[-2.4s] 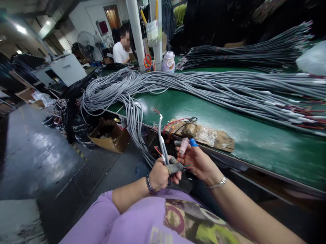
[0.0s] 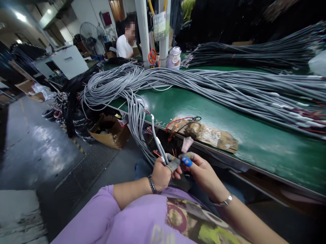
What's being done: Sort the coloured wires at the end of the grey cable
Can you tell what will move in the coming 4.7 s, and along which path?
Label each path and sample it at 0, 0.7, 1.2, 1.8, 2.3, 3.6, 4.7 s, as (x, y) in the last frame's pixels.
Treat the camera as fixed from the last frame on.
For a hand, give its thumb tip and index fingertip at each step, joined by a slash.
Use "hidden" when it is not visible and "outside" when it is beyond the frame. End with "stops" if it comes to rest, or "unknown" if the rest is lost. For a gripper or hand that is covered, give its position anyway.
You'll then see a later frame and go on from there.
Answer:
left hand: (180, 159)/(177, 166) (177, 159)/(175, 166) (174, 156)/(171, 162) (185, 156)/(176, 160) (186, 158)/(178, 163) (183, 163)/(178, 170) (180, 164)/(178, 169)
right hand: (185, 159)/(183, 163) (178, 158)/(182, 163) (180, 164)/(182, 167) (194, 139)/(185, 149) (196, 137)/(185, 148) (181, 159)/(181, 161) (181, 152)/(179, 161)

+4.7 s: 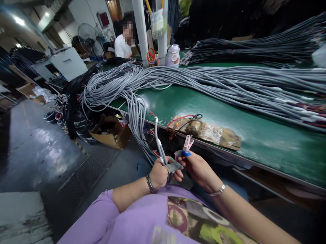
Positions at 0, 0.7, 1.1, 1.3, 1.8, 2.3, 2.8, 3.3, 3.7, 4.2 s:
grey cable with coloured wire ends: (165, 160) (162, 158) (163, 157) (160, 156) (163, 157) (163, 159) (165, 155) (170, 152) stops
left hand: (182, 162)/(180, 167) (177, 158)/(176, 166) (179, 158)/(177, 166) (174, 156)/(173, 163) (177, 157)/(175, 164) (179, 158)/(176, 164) (181, 156)/(179, 162) (188, 154)/(186, 160) (186, 157)/(183, 163) (185, 153)/(183, 160)
right hand: (183, 150)/(181, 159) (178, 157)/(183, 164) (179, 155)/(183, 163) (179, 156)/(183, 163) (183, 156)/(180, 159) (177, 155)/(180, 161) (195, 142)/(187, 148) unknown

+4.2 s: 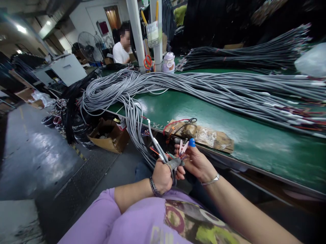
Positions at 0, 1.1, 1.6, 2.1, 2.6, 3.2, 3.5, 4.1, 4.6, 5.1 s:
left hand: (180, 156)/(179, 164) (180, 156)/(178, 163) (179, 160)/(177, 167) (178, 156)/(178, 162) (181, 155)/(181, 164) (177, 158)/(177, 165) (180, 165)/(179, 171) (178, 164)/(178, 169) (173, 158)/(171, 164) (182, 158)/(179, 163)
right hand: (188, 139)/(178, 146) (188, 140)/(178, 147) (191, 139)/(181, 145) (188, 142)/(183, 148) (188, 140)/(177, 148) (196, 148)/(178, 154) (179, 163)/(179, 164) (178, 162)/(181, 166) (179, 165)/(183, 169) (188, 140)/(181, 147)

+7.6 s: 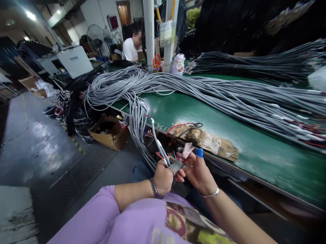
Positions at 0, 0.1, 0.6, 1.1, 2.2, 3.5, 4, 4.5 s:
left hand: (182, 160)/(180, 165) (180, 161)/(177, 166) (183, 170)/(180, 174) (180, 165)/(178, 171) (178, 162)/(173, 168) (181, 162)/(178, 168) (182, 159)/(179, 164) (184, 160)/(181, 166)
right hand: (199, 151)/(182, 155) (198, 157)/(183, 159) (181, 164)/(181, 170) (181, 160)/(179, 167) (178, 163)/(181, 169) (199, 147)/(186, 151) (194, 145)/(184, 151) unknown

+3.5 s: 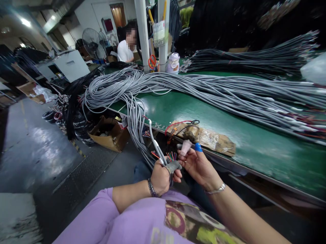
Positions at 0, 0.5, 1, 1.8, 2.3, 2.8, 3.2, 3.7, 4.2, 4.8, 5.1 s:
grey cable with coloured wire ends: (164, 160) (165, 157) (167, 157) (162, 160) (162, 160) (165, 158) (159, 160) (158, 161) (159, 158) (172, 175) (171, 180)
left hand: (179, 160)/(177, 166) (180, 157)/(178, 162) (183, 158)/(180, 164) (179, 161)/(176, 164) (181, 165)/(181, 164) (184, 163)/(183, 161) (175, 162)/(173, 159) (172, 163)/(170, 158) (173, 160)/(173, 156) (183, 182)/(181, 190) (188, 197)/(189, 185)

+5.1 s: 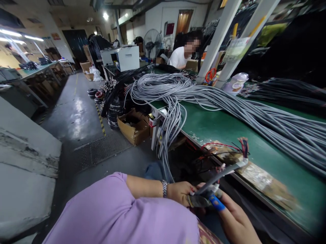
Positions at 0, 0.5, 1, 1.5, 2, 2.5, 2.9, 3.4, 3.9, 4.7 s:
grey cable with coloured wire ends: (201, 191) (194, 192) (199, 201) (203, 182) (192, 178) (202, 184) (197, 181) (196, 177) (193, 173) (198, 181)
left hand: (218, 215)/(218, 207) (205, 203)/(192, 203) (189, 175)/(200, 183) (215, 180)/(223, 187) (205, 181)/(201, 187) (217, 193)/(209, 199) (213, 190)/(200, 195) (206, 179)/(197, 191) (204, 176)/(197, 182) (214, 192)/(198, 193)
right hand: (211, 198)/(202, 189) (254, 200)/(233, 203) (229, 192)/(220, 194) (204, 189)/(197, 192) (213, 191)/(209, 196) (212, 186)/(210, 194) (210, 180)/(207, 180) (212, 181)/(210, 185) (209, 181)/(207, 185) (213, 178)/(209, 185)

